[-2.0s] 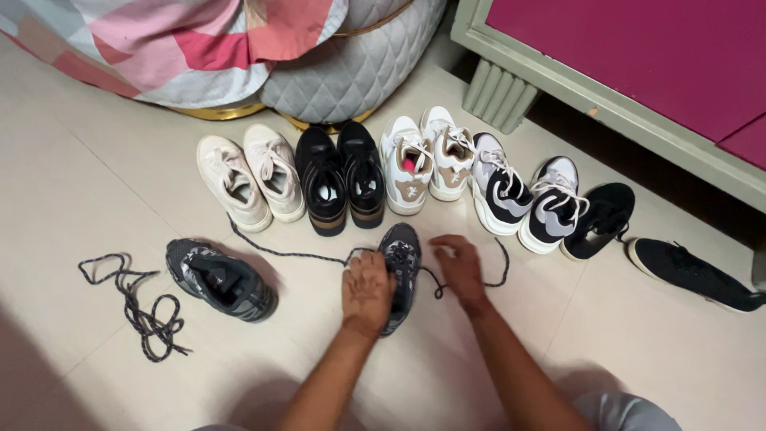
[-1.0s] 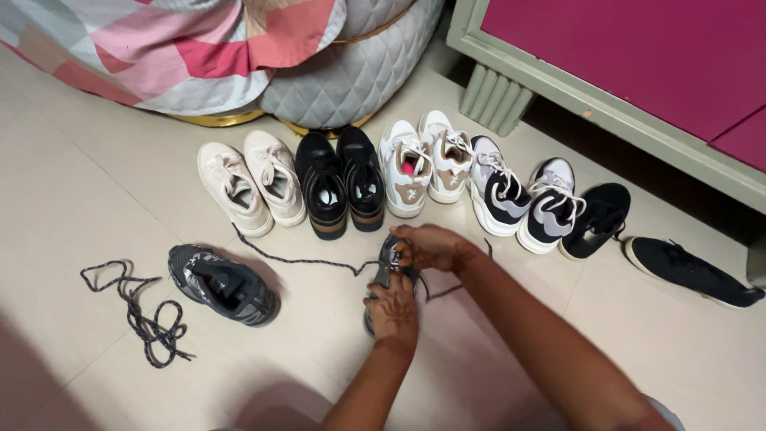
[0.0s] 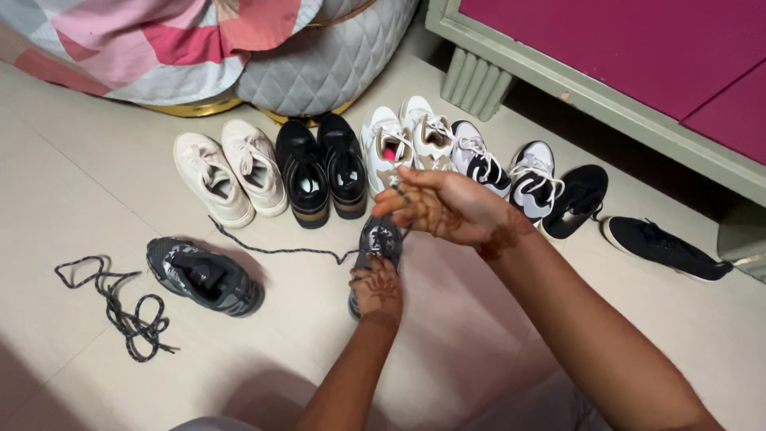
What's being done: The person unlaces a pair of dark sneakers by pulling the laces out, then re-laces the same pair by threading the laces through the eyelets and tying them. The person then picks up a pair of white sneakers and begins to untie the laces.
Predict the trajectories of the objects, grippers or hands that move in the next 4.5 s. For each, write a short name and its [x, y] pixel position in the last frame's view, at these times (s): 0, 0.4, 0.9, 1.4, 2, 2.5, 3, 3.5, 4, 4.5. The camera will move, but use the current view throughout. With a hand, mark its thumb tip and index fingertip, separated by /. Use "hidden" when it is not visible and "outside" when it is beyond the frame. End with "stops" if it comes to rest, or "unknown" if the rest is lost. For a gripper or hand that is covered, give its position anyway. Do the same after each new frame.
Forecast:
dark grey patterned sneaker: [377, 257] [379, 257] [375, 262] [375, 267] [376, 269] [382, 264] [385, 275] [373, 266] [378, 267] [363, 260]
dark speckled shoelace: [357, 250] [388, 221] [394, 213] [394, 228] [360, 248] [382, 243] [367, 253] [408, 232] [412, 217] [426, 236]
left hand: [382, 278]/[378, 257] [384, 277]/[378, 256] [388, 281]/[374, 259] [363, 256]/[361, 262] [362, 254]/[361, 262] [357, 256]/[358, 265] [368, 257]/[366, 270] [352, 254]/[352, 264] [363, 256]/[359, 267] [339, 247]/[336, 257]
right hand: [403, 172]/[379, 198] [420, 161]/[393, 153] [531, 30]/[507, 31] [402, 239]/[394, 239] [375, 259]/[381, 251] [420, 232]/[422, 234] [379, 257]/[381, 245] [446, 213]/[446, 217] [373, 257]/[376, 248] [534, 211]/[536, 218]

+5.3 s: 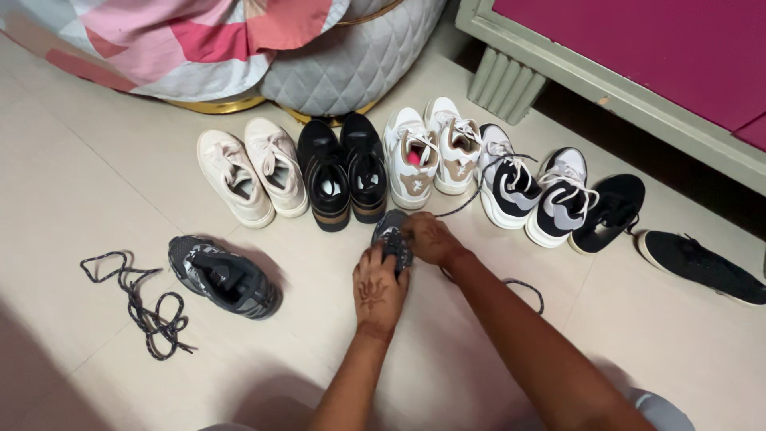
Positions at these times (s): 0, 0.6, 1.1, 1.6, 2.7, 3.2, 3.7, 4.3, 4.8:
dark grey patterned sneaker: [390, 249] [392, 252] [392, 249] [390, 249] [395, 263] stops
dark speckled shoelace: [452, 212] [427, 255] [392, 247] [361, 254] [364, 246] [370, 230] [431, 231] [447, 247] [454, 241]
left hand: [408, 270]/[395, 261] [406, 268]/[395, 259] [409, 266]/[397, 259] [404, 261]/[393, 250] [374, 266]/[383, 244] [375, 266]/[383, 245] [371, 265]/[379, 246] [377, 270]/[384, 254] [371, 266]/[378, 249]
right hand: [409, 238]/[404, 230] [335, 196]/[325, 175] [373, 139]/[365, 139] [400, 238]/[399, 239] [402, 237]/[401, 235] [406, 235]/[408, 222] [469, 216]/[470, 220] [396, 240]/[399, 239] [567, 183]/[579, 189]

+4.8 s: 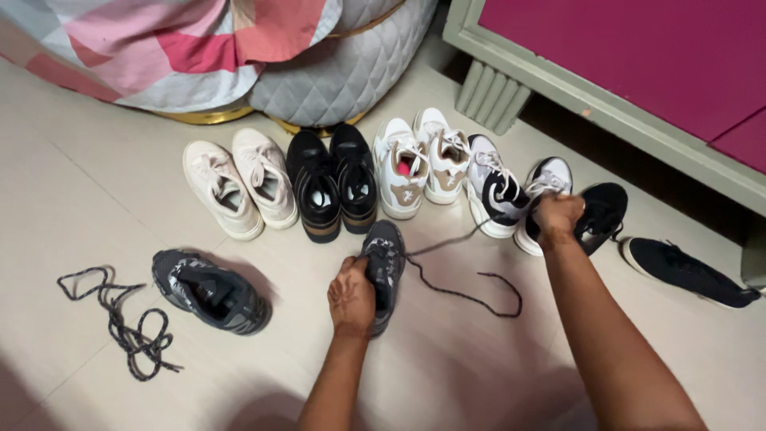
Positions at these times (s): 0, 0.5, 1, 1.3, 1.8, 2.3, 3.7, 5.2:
dark grey patterned sneaker: [383, 273] [381, 260] [382, 267] [387, 266] [392, 263] [397, 260] [396, 272] [383, 262]
dark speckled shoelace: [443, 249] [470, 249] [470, 253] [471, 252] [455, 289] [441, 296] [449, 323] [451, 282]
left hand: [360, 277]/[367, 259] [400, 281]/[388, 273] [398, 282]/[396, 280] [382, 276]/[383, 269] [385, 266]/[386, 263] [388, 278]/[395, 271] [380, 279]/[384, 267] [372, 272]/[374, 269]
right hand: [552, 191]/[564, 197] [392, 251]/[393, 249] [387, 249]/[392, 248] [384, 248]/[397, 247] [417, 249]/[409, 248] [428, 238]/[424, 241] [403, 275]/[401, 273] [494, 214]/[489, 211]

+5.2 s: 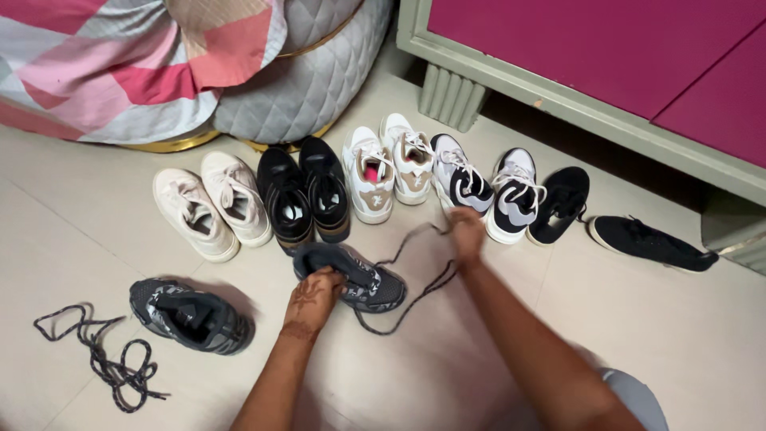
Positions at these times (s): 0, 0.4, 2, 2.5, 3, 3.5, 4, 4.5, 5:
dark grey patterned sneaker: [351, 277] [351, 282] [349, 300] [322, 316] [322, 316] [322, 316] [322, 316] [331, 302] [331, 303]
dark speckled shoelace: [425, 287] [419, 300] hidden [551, 44] [336, 117] [194, 216] [144, 277] outside outside
left hand: [342, 288]/[344, 284] [346, 296]/[344, 281] [364, 301]/[351, 282] [385, 268]/[316, 205] [277, 204]/[284, 211] [250, 191]/[250, 155] [10, 216]/[38, 229] outside [40, 287]/outside
right hand: [460, 215]/[454, 213] [428, 263]/[423, 258] unknown

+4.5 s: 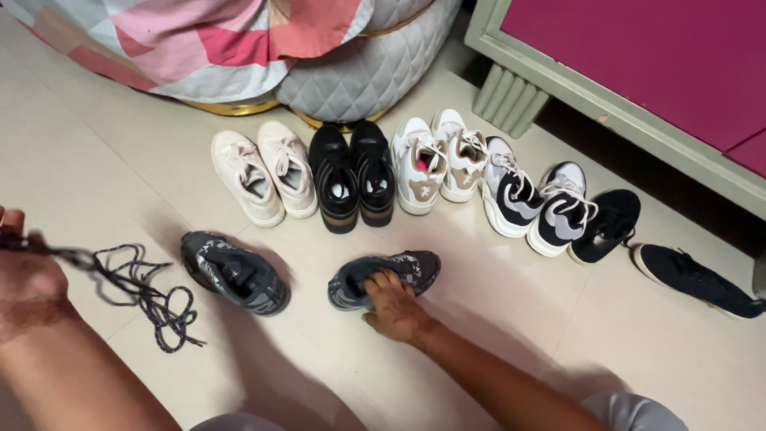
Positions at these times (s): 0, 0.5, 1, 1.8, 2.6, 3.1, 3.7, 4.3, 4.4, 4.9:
dark grey patterned sneaker: [383, 278] [383, 278] [358, 274] [344, 289] [231, 286] [169, 302] stops
dark grey patterned sneaker: [236, 273] [236, 273] [236, 273] [225, 272] [97, 307] stops
dark speckled shoelace: [72, 255] [96, 293] [96, 293] [96, 293] hidden hidden hidden hidden hidden hidden
off-white sneaker: [247, 178] [247, 178] [247, 178] [247, 178] [247, 178] [247, 178] [245, 223] [334, 300] [362, 292] [378, 284]
off-white sneaker: [287, 169] [287, 169] [287, 169] [287, 169] [287, 169] [287, 169] [301, 228] [396, 307] [428, 309] [436, 280]
left hand: outside/[4, 231] [131, 217]/[88, 218] [266, 213]/[239, 203] [269, 270]/[240, 266] [264, 293]/[265, 261] [246, 223]/[230, 195] [301, 282]/[284, 262] [376, 356]/[377, 350] [391, 351]/[394, 343] [445, 295]/[427, 256]
right hand: [365, 319]/[364, 289] [379, 299]/[369, 289] [370, 299]/[355, 296] [352, 317]/[355, 275] [346, 310]/[339, 284] [418, 339]/[429, 285] [417, 337]/[428, 285] [434, 319]/[436, 295] [442, 301]/[440, 300] [451, 283]/[448, 288]

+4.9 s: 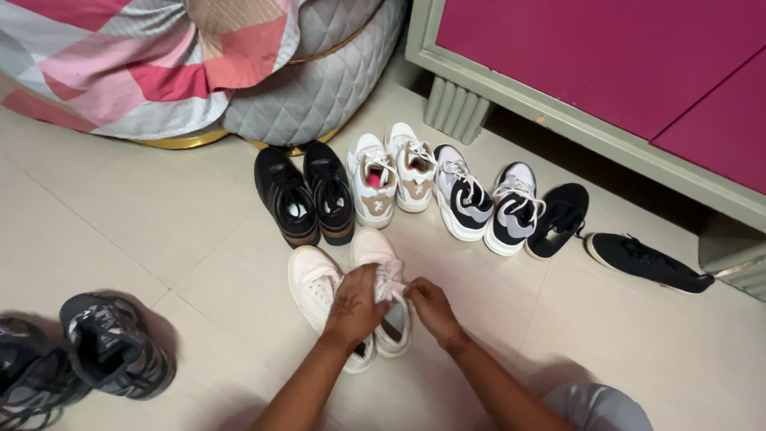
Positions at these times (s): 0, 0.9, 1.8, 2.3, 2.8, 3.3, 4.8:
left hand: [397, 304]/[378, 267] [391, 294]/[388, 287] [377, 282]/[377, 278] [378, 289]/[373, 276] [258, 238]/[241, 243] [363, 295]/[360, 296] [376, 303]/[368, 294]
right hand: [407, 290]/[405, 295] [399, 301]/[400, 288] [391, 288]/[389, 278] [388, 294]/[390, 282] [488, 256]/[498, 244] [409, 285]/[401, 277] [408, 302]/[410, 279]

